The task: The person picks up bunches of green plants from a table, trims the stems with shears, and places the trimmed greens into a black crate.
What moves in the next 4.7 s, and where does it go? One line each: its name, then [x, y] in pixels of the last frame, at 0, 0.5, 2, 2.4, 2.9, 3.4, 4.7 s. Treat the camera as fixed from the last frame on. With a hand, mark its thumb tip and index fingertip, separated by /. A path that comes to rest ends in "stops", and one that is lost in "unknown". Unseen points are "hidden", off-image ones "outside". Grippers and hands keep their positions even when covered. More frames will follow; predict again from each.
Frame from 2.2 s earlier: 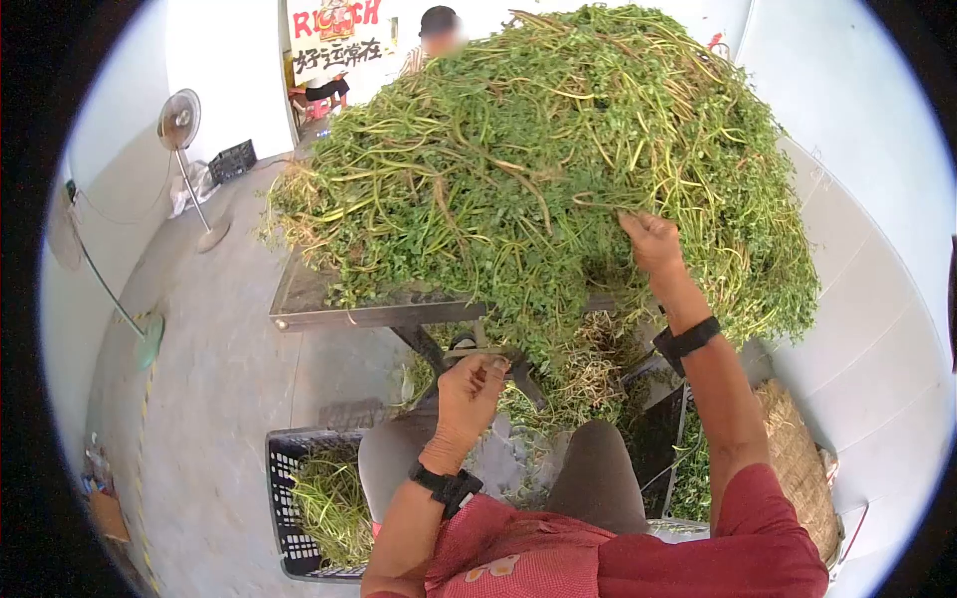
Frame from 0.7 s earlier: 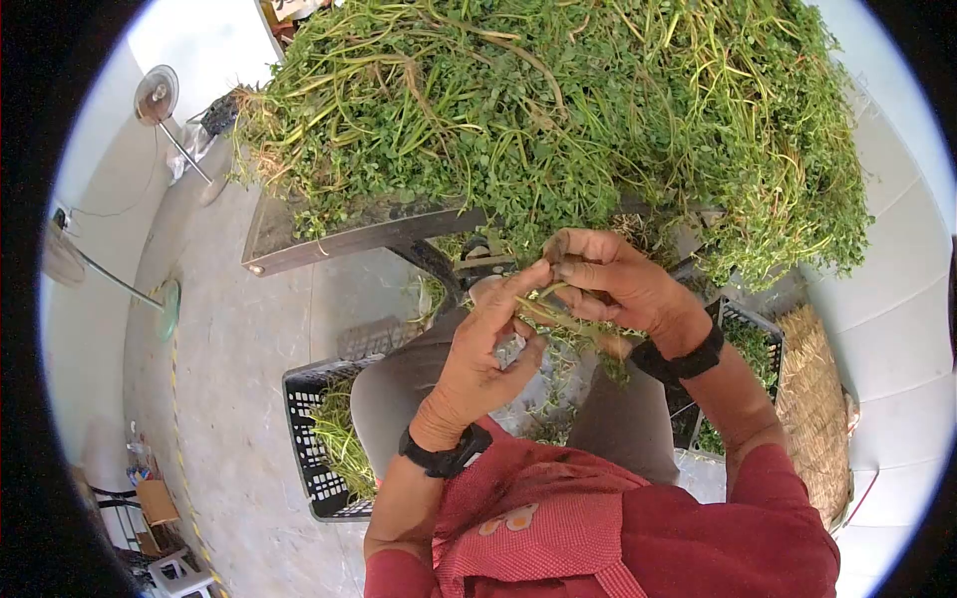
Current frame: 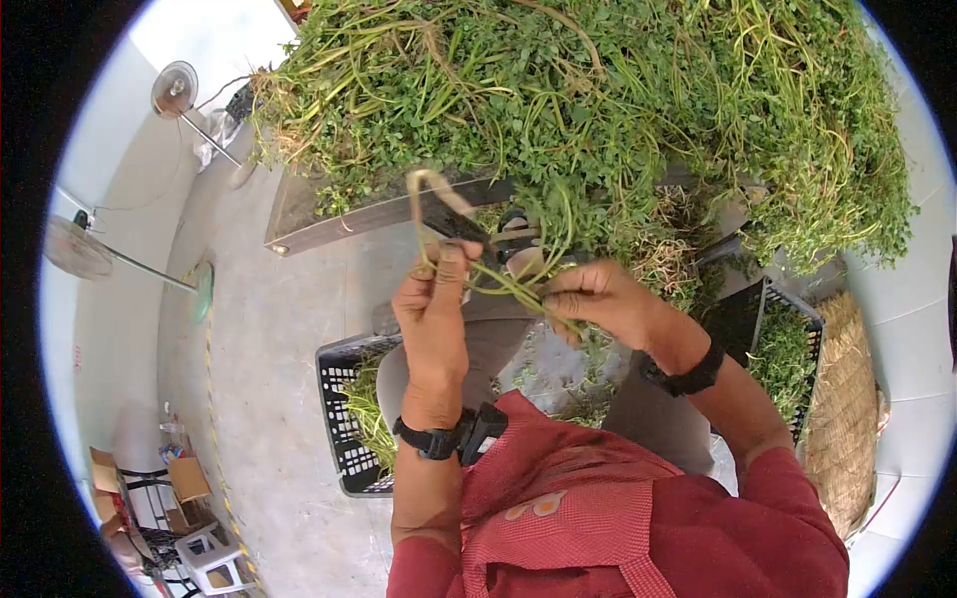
green plant sprig with pale root: [496, 277] [470, 311] [590, 421] [602, 420] [536, 445] [545, 441] [559, 414]
left hand: [461, 254]/[474, 248] [407, 282]/[441, 276] [623, 455]/[619, 448] [581, 417]/[582, 413] [433, 393]/[459, 420] [465, 405]/[507, 423] [491, 417]/[517, 452]
right hand: [547, 302]/[545, 317] [557, 344]/[546, 336] [598, 438]/[594, 448] [608, 464]/[596, 435] [640, 452]/[633, 419] [563, 451]/[556, 433] [565, 430]/[574, 430]

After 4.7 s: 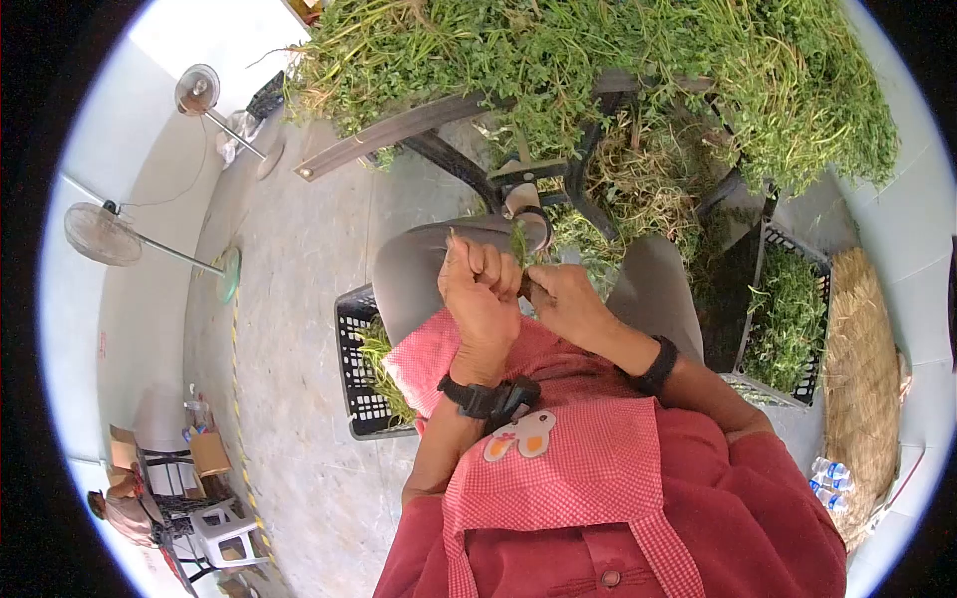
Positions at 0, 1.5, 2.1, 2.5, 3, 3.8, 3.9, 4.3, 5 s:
left hand: [450, 239]/[473, 275] [467, 237]/[483, 276] [294, 331]/[307, 333] [345, 273]/[341, 262] [433, 229]/[439, 228] [433, 230]/[438, 228] [435, 231]/[439, 227] [421, 239]/[425, 233] [423, 238]/[429, 234]
right hand: [534, 290]/[543, 292] [544, 290]/[554, 287] [811, 268]/[818, 262] [702, 91]/[704, 81] [539, 35]/[550, 33] [598, 57]/[598, 52] [563, 18]/[566, 9] outside outside

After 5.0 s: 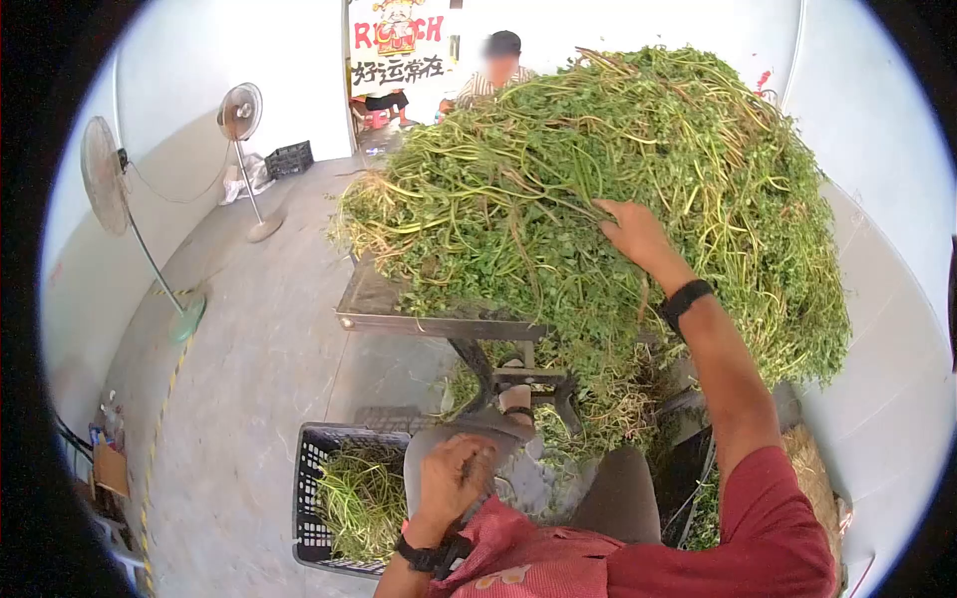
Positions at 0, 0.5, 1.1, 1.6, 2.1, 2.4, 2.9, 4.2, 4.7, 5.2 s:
leafy plant sprig with long brownish stem: [576, 206] [643, 258] [670, 319] [597, 398] [585, 342] [557, 378] [526, 421] [511, 439] [536, 409] [549, 401]
left hand: [485, 455]/[488, 451] [503, 453]/[505, 450] [551, 458]/[549, 454] [577, 360]/[580, 356] [564, 381]/[573, 375] [543, 403]/[553, 395] [533, 450]/[542, 443] [517, 450]/[528, 455] stops
right hand: [607, 225]/[598, 200] [672, 281]/[686, 258] [713, 332]/[696, 325] [640, 427]/[627, 422] [662, 394]/[643, 392] [684, 380]/[665, 374] [670, 393]/[663, 378] [617, 418]/[623, 395] [610, 415]/[596, 412] [647, 407]/[632, 405]

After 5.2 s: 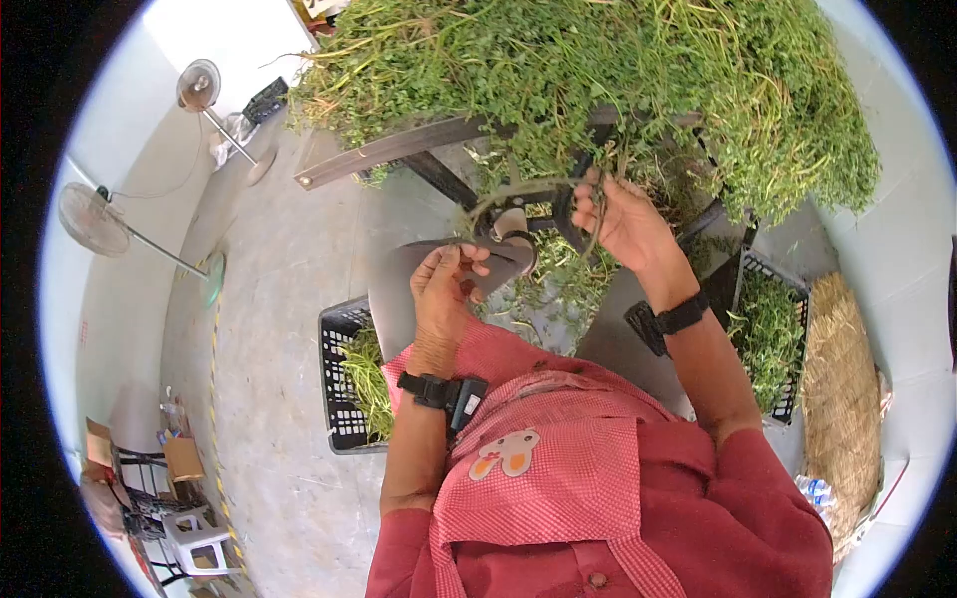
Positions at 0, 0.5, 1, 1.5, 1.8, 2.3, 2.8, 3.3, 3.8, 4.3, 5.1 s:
leafy plant sprig with long brownish stem: [516, 202] [543, 246] [542, 248] [502, 292] [506, 287] [511, 289] [514, 285] [522, 285] [520, 268] [515, 278] [524, 280]
left hand: [454, 249]/[470, 251] [534, 264]/[543, 260] [542, 272]/[546, 270] [464, 247]/[473, 241] [466, 246]/[475, 242] [498, 254]/[505, 251] [481, 248]/[487, 245] [508, 262]/[519, 261] [514, 260]/[520, 260] [499, 256]/[509, 258] [517, 265]/[525, 272]
right hand: [610, 176]/[591, 175] [572, 191]/[548, 189] [557, 213]/[534, 216] [626, 209]/[629, 197] [591, 239]/[595, 226] [521, 279]/[523, 274] [533, 282]/[529, 283] [532, 282]/[542, 288] [552, 255]/[554, 255] [532, 283]/[540, 282] [571, 232]/[563, 235]

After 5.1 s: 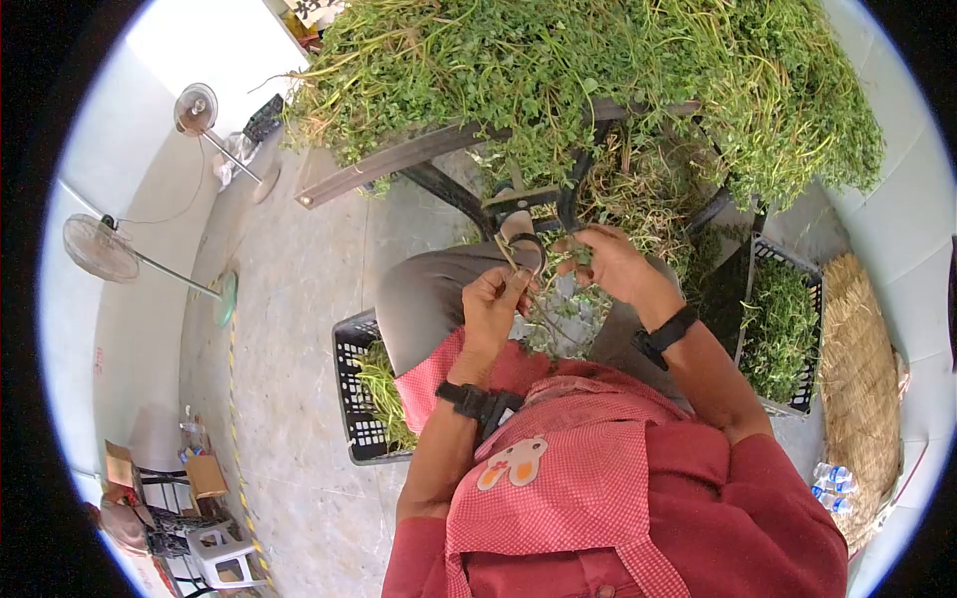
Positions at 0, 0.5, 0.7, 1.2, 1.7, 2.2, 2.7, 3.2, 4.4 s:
leafy plant sprig with long brownish stem: [529, 287] [535, 285] [533, 297] [528, 299] [518, 282] [525, 285] [527, 285] [503, 269] [511, 272]
left hand: [521, 273]/[529, 279] [535, 280]/[535, 292] [526, 277]/[532, 286] [510, 267]/[518, 271] [517, 271]/[523, 273] [510, 267]/[520, 271] [516, 271]/[523, 276] [505, 263]/[515, 266] [484, 260]/[496, 261]
right hand: [573, 234]/[566, 238] [535, 248]/[536, 248] [560, 215]/[559, 215] [550, 310]/[553, 311] [562, 272]/[570, 271] [554, 295]/[545, 292] [561, 289]/[561, 290] [573, 271]/[577, 275] [578, 261]/[571, 268]

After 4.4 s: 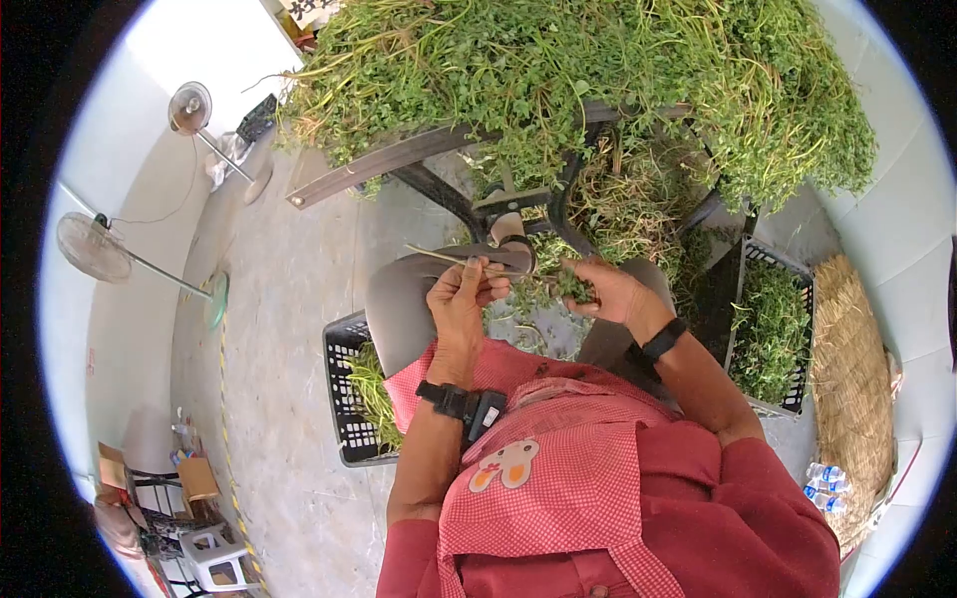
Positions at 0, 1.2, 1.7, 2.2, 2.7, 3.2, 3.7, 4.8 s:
leafy plant sprig with long brownish stem: [501, 274] [466, 255] [490, 260] [493, 260] [495, 264] [494, 265] [486, 261] [376, 291]
left hand: [474, 261]/[486, 262] [452, 253]/[463, 248] [466, 256]/[478, 253] [473, 253]/[488, 251] [485, 259]/[500, 257] [495, 264]/[508, 263] [471, 255]/[487, 254] [374, 299]/[386, 271]
right hand: [568, 262]/[561, 269] [592, 253]/[589, 256] [538, 272]/[536, 275] [550, 257]/[540, 260] [528, 279]/[514, 274] [517, 283]/[515, 282] [533, 274]/[525, 274] [769, 300]/[768, 294]

